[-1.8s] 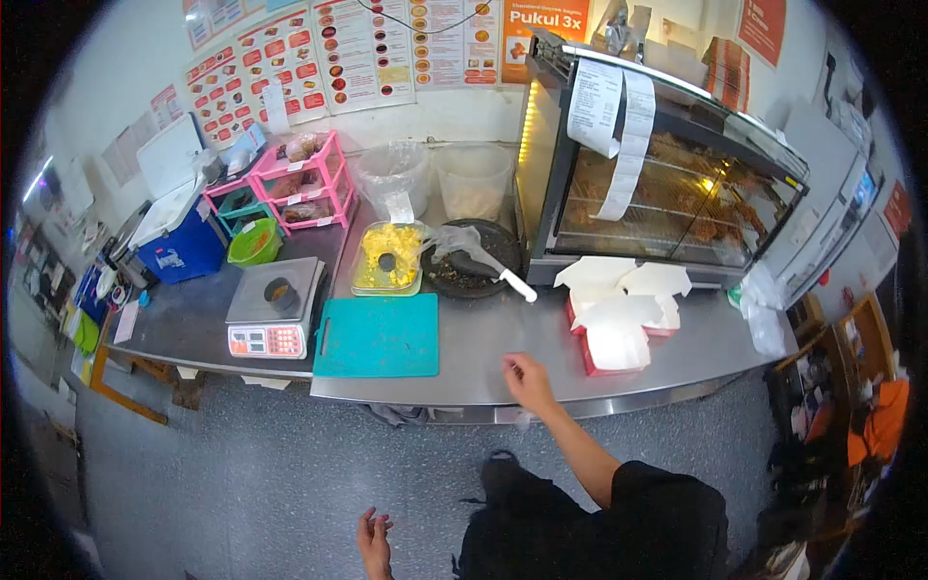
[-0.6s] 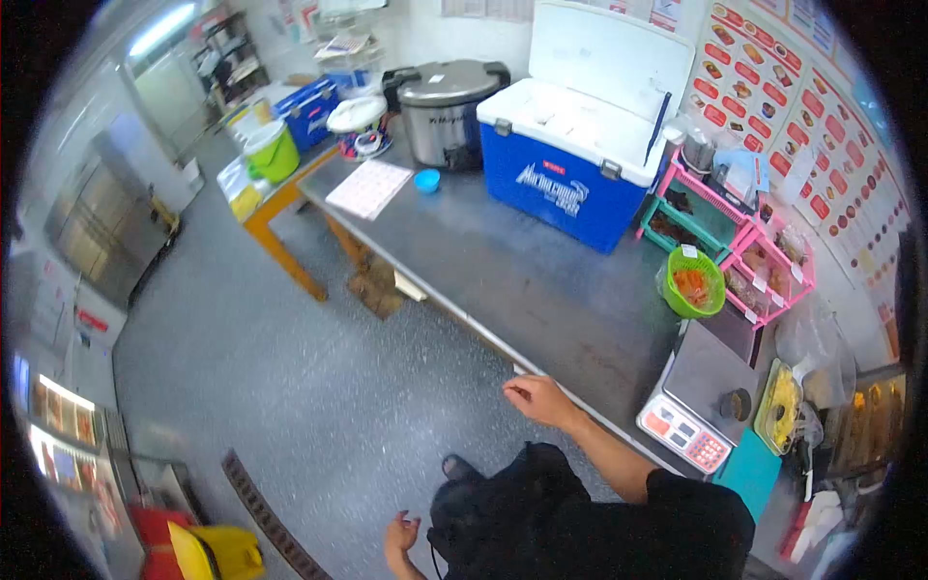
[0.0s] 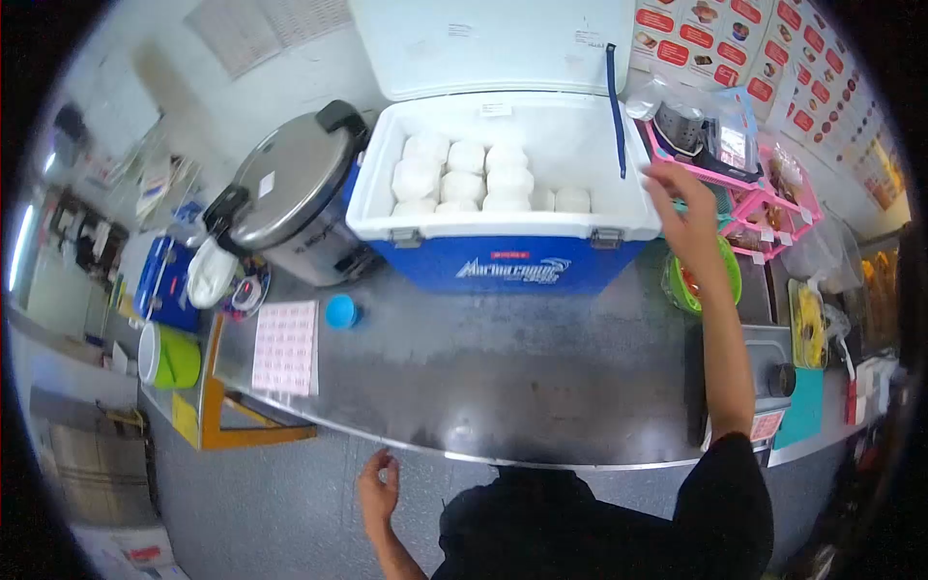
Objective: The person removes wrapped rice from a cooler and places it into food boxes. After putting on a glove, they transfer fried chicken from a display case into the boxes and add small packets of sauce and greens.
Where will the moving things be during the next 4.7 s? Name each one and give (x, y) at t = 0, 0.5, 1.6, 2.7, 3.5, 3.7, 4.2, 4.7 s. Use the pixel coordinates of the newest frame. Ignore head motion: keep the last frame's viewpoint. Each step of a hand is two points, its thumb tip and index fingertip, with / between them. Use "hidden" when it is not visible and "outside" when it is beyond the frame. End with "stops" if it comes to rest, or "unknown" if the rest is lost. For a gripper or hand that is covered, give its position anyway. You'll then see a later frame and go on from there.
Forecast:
paper-wrapped rice portion: hidden (465, 195) (465, 195) (509, 126) (480, 134) (467, 128) (515, 279) hidden
paper-wrapped rice portion: hidden (577, 228) (577, 228) (575, 228) (584, 248) (562, 201) (664, 327) (551, 402)
left hand: (390, 458)/(383, 447) (343, 317)/(345, 311) (452, 153)/(459, 140) (492, 100)/(503, 104) (481, 95)/(491, 103) (476, 99)/(485, 107) (538, 287)/(530, 258) (523, 388)/(528, 381)
right hand: (652, 180)/(648, 166) (578, 209)/(577, 201) (579, 212)/(566, 203) (590, 228)/(588, 214) (562, 254)/(567, 248) (563, 211)/(575, 210) (676, 320)/(643, 302) (532, 409)/(556, 404)

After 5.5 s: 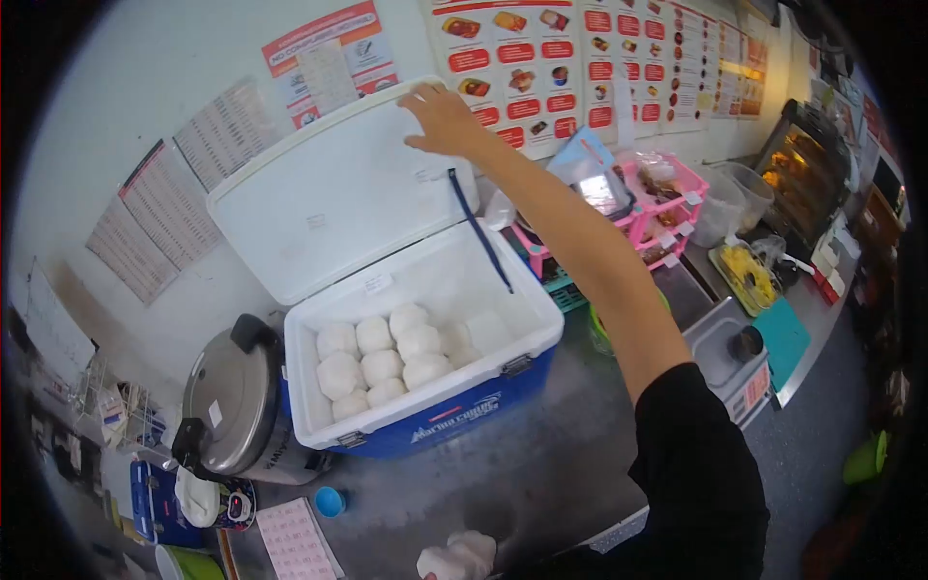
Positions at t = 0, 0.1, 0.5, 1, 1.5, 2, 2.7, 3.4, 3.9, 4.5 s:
blue and white cooler lid: (341, 196) (335, 196) (334, 211) (392, 332) (446, 313) stops
paper-wrapped rice portion: hidden hidden hidden outside outside (772, 549) (842, 414) (842, 333) (840, 291) (829, 248)
paper-wrapped rice portion: hidden hidden hidden outside outside (772, 557) (842, 429) (852, 289) (835, 286) (832, 288)
paper-wrapped rice portion: hidden hidden hidden outside outside (774, 562) (851, 416) (849, 336) (847, 292) (842, 243)
right hand: (404, 130)/(404, 94) (368, 129)/(359, 91) (369, 164)/(363, 123) (484, 434)/(499, 413) outside outside (851, 417)/(847, 418) (858, 285)/(856, 279) (840, 278)/(835, 270) (843, 242)/(838, 238)

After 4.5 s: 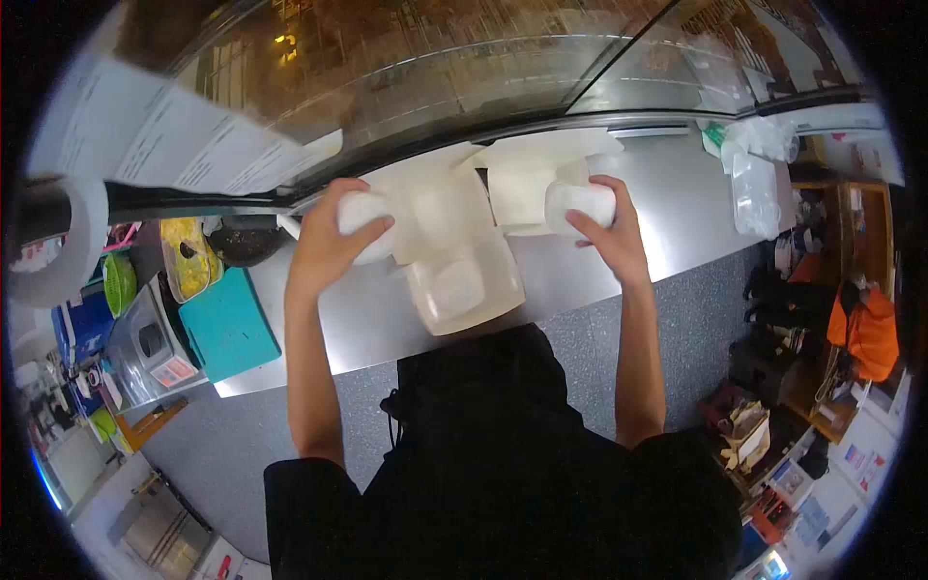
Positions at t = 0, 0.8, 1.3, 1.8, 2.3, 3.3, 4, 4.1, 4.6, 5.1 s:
paper-wrapped rice portion: (367, 225) (437, 214) (454, 202) stops
paper-wrapped rice portion: (579, 207) (560, 177) stops
sliding glass door: (696, 58) (696, 58) (696, 58) (696, 58) (696, 58) (696, 58) (747, 51) (736, 46) (707, 39) outside
left hand: (388, 221)/(366, 188) (428, 215)/(439, 198) (233, 199)/(221, 201) (216, 326)/(211, 321) (269, 378)/(263, 373) (385, 303)/(386, 289) (446, 261)/(417, 245) (460, 258)/(431, 242) (486, 257)/(458, 246) (471, 277)/(468, 287)
right hand: (570, 210)/(586, 179) (581, 235)/(582, 215) (407, 285)/(406, 273) (232, 343)/(220, 326) (251, 326)/(236, 314) (693, 219)/(670, 204) (787, 116)/(792, 107) (774, 104)/(782, 99) (741, 122)/(753, 96) (750, 41)/(741, 27)

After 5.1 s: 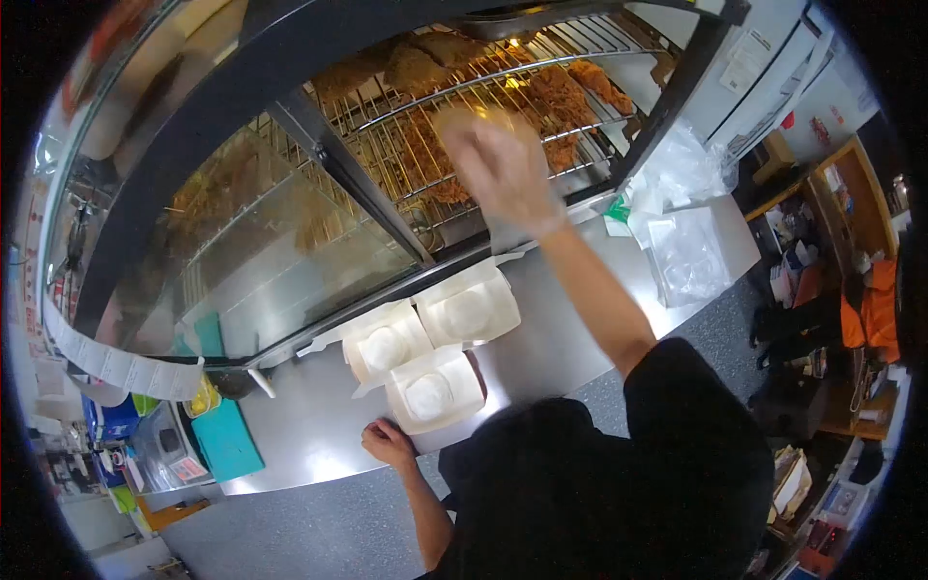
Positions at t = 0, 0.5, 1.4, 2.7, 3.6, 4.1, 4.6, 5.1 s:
fried chicken piece: hidden hidden hidden (526, 89) (537, 137) (553, 194) (429, 113) (426, 113)
right hand: (456, 143)/(451, 131) (560, 149)/(568, 127) (462, 73)/(466, 57) (529, 109)/(537, 95) (566, 157)/(548, 134) (598, 214)/(559, 180) (472, 116)/(474, 104) (647, 193)/(617, 197)

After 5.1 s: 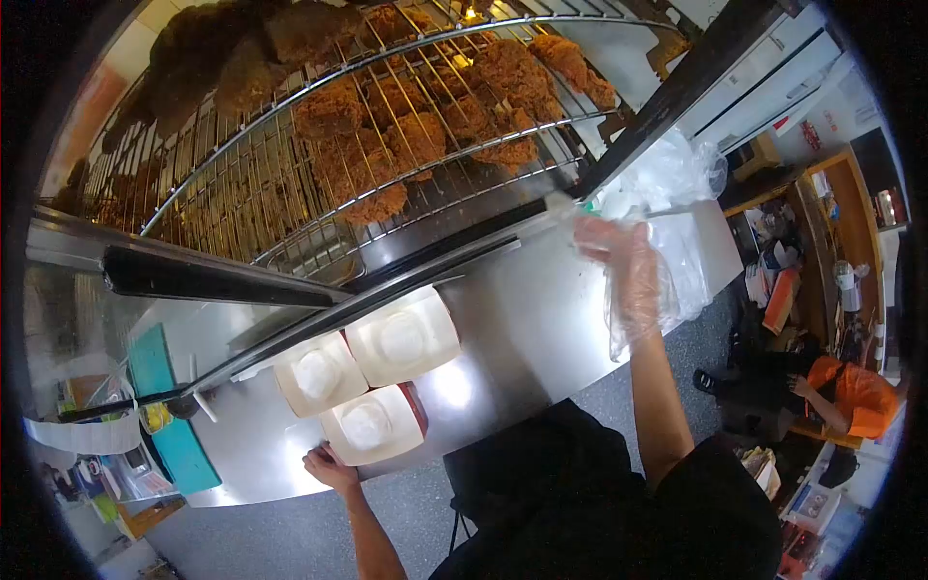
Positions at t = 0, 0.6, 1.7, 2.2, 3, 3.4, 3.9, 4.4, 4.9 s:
fried chicken piece: (467, 119) (467, 119) (467, 119) (461, 118) (443, 322) (432, 334) stops
right hand: (625, 219)/(584, 217) (495, 65)/(505, 36) (521, 182)/(534, 138) (455, 124)/(467, 82) (456, 349)/(442, 312) (502, 258)/(501, 227) (480, 128)/(481, 80) (447, 67)/(434, 34) (444, 76)/(430, 45)

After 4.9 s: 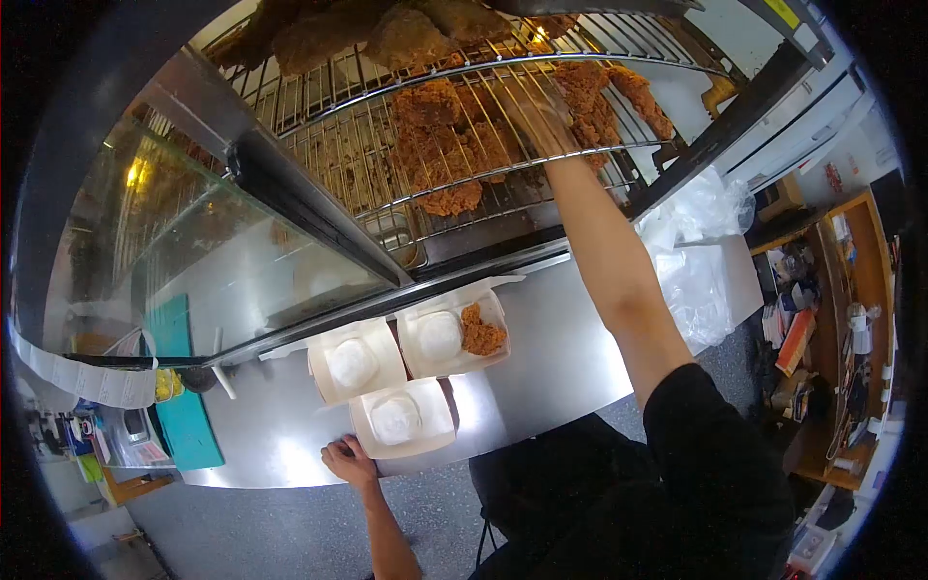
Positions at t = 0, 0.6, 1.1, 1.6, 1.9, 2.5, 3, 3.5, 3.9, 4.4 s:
sliding glass door: (218, 246) (218, 246) (218, 246) (218, 246) (218, 246) (213, 290) (326, 244) stops
fried chicken piece: (510, 94) (519, 131) (526, 220) (377, 322) (377, 363) stops
left hand: (347, 433)/(347, 447) (347, 433)/(347, 446) (347, 438)/(347, 446) (347, 439)/(344, 443) (349, 437)/(345, 441) (351, 468)/(340, 468) unknown
right hand: (517, 92)/(509, 61) (502, 137)/(521, 120) (532, 278)/(560, 266) (355, 363)/(378, 339) (350, 394)/(361, 374) (364, 256)/(398, 215) (622, 230)/(637, 219) (460, 442)/(465, 424) (197, 444)/(207, 405) (173, 409)/(176, 376)

